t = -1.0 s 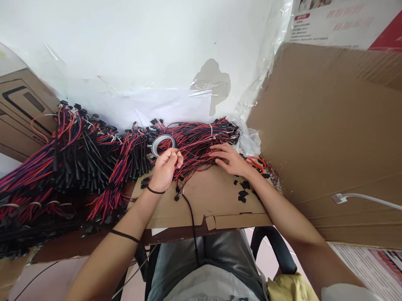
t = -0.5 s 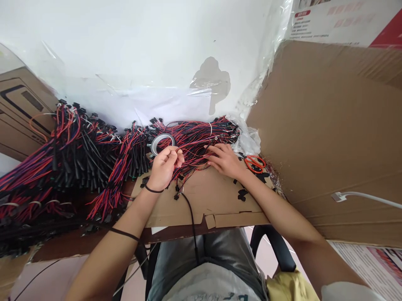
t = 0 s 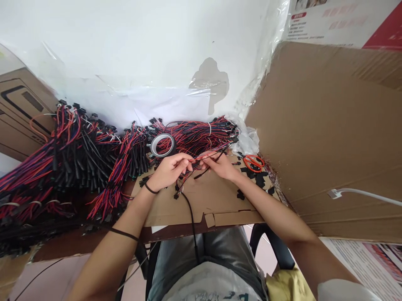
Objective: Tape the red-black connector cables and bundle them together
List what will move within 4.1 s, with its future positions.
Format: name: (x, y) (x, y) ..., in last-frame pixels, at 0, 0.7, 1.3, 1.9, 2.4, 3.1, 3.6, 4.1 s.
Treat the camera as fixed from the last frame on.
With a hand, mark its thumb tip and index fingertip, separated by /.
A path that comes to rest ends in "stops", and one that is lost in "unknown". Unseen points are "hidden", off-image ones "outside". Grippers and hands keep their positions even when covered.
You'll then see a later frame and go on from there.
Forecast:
red-black connector cable: (199, 159) (204, 167) (204, 176) (202, 167) (204, 170) (202, 173) stops
left hand: (191, 161)/(193, 163) (192, 180)/(188, 182) (193, 177)/(190, 179) (189, 173)/(190, 174) (189, 184)/(191, 183) (193, 179)/(190, 182) (192, 179)/(188, 184) (168, 155)/(170, 154)
right hand: (203, 156)/(200, 160) (213, 160)/(209, 160) (219, 185)/(216, 177) (222, 166)/(214, 165) (226, 164)/(221, 164) (202, 169)/(199, 172) (199, 173)/(200, 175) (200, 173)/(200, 175)

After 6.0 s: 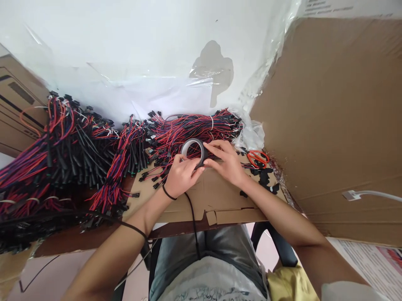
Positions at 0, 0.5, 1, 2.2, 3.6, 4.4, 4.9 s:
black tape roll with white core: (194, 152) (195, 153) (187, 149) (188, 153) (162, 137) stops
small piece of tape: hidden hidden hidden hidden (204, 168) (205, 158) (198, 187)
left hand: (203, 167)/(203, 162) (203, 168)/(204, 163) (195, 163)/(197, 157) (200, 166)/(201, 161) (199, 167)/(203, 169) (182, 168)/(180, 169) (188, 162)/(186, 166)
right hand: (204, 160)/(201, 145) (207, 155)/(206, 155) (205, 157)/(208, 163) (205, 157)/(205, 162) (203, 166)/(198, 150) (208, 157)/(208, 161) (196, 185)/(199, 188)

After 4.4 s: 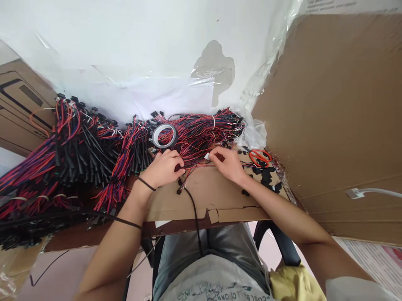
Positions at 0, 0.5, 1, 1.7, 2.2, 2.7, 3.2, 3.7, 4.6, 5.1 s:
small piece of tape: (207, 156) (200, 185) (201, 164) (204, 158) (213, 151) (210, 153) (211, 151) (211, 152) (209, 156) (201, 163)
left hand: (185, 166)/(183, 168) (190, 161)/(188, 165) (192, 157)/(195, 171) (200, 165)/(194, 175) (201, 172)/(202, 177) (204, 168)/(202, 173) (205, 170)/(199, 172) (204, 168)/(204, 172) (201, 167)/(200, 171) (201, 165)/(201, 170)
right hand: (210, 155)/(210, 160) (199, 183)/(201, 186) (202, 163)/(203, 165) (203, 159)/(207, 163) (211, 151)/(219, 155) (209, 154)/(216, 157) (208, 154)/(212, 157) (208, 154)/(215, 158) (208, 156)/(211, 160) (201, 161)/(201, 168)

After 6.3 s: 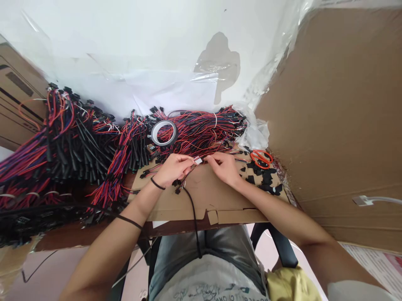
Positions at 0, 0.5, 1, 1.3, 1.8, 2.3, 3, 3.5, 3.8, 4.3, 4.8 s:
red-black connector cable: (203, 161) (203, 163) (200, 168) (200, 171) (200, 170) (202, 165) (203, 165) (203, 169) (203, 170) (203, 166) (204, 166)
small piece of tape: (198, 161) (201, 167) (200, 172) (199, 175) (199, 174) (202, 169) (202, 166) (202, 169) (201, 171) (202, 169) (202, 166)
left hand: (196, 163)/(198, 166) (198, 168)/(190, 177) (203, 166)/(200, 173) (206, 172)/(198, 178) (204, 168)/(198, 176) (200, 159)/(200, 165) (203, 167)/(198, 172) (202, 173)/(199, 176) (210, 177)/(209, 185) (204, 168)/(200, 173) (203, 170)/(201, 166)
right hand: (206, 156)/(205, 164) (209, 161)/(203, 164) (209, 164)/(201, 169) (207, 166)/(201, 171) (208, 165)/(201, 169) (210, 162)/(204, 166) (209, 163)/(203, 165) (207, 168)/(202, 169) (208, 169)/(202, 169) (209, 162)/(202, 165) (210, 161)/(204, 164)

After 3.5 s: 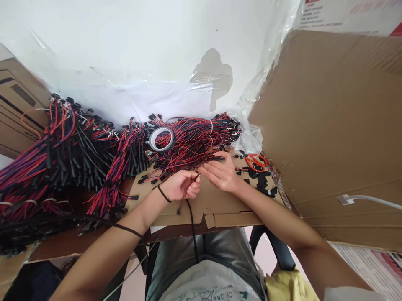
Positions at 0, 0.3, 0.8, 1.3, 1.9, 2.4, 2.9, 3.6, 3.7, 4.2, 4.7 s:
left hand: (199, 177)/(196, 181) (206, 181)/(206, 189) (201, 173)/(197, 177) (200, 174)/(198, 170) (196, 162)/(192, 171) (196, 174)/(198, 168) (186, 157)/(189, 174) (198, 175)/(194, 180) (199, 175)/(194, 181) (201, 172)/(197, 180) (191, 181)/(187, 186)
right hand: (204, 173)/(199, 173) (204, 174)/(199, 174) (205, 166)/(199, 169) (207, 166)/(201, 169) (206, 167)/(200, 170) (206, 168)/(202, 172) (205, 169)/(201, 173) (203, 170)/(199, 174) (203, 170)/(199, 174) (203, 171)/(200, 176) (203, 178)/(201, 185)

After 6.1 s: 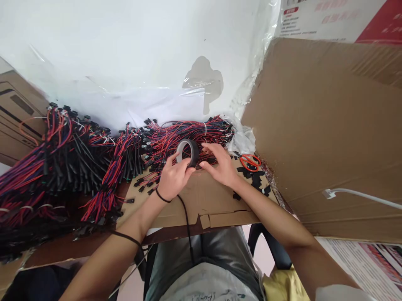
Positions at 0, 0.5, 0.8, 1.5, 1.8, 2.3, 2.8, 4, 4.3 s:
black tape roll with white core: (188, 153) (188, 159) (189, 158) (187, 159) (189, 160) (186, 160) (187, 160) (183, 160) (182, 160)
left hand: (193, 167)/(193, 162) (199, 173)/(198, 166) (198, 173)/(198, 166) (196, 172)/(198, 165) (196, 173)/(199, 166) (192, 171)/(197, 163) (192, 172)/(197, 164) (192, 168)/(193, 161) (191, 167)/(192, 161)
right hand: (199, 162)/(199, 148) (200, 163)/(199, 161) (199, 164)/(197, 152) (199, 164)/(197, 158) (203, 161)/(200, 162) (198, 164)/(200, 162) (202, 161)/(198, 160) (198, 164)/(202, 169) (201, 159)/(204, 163)

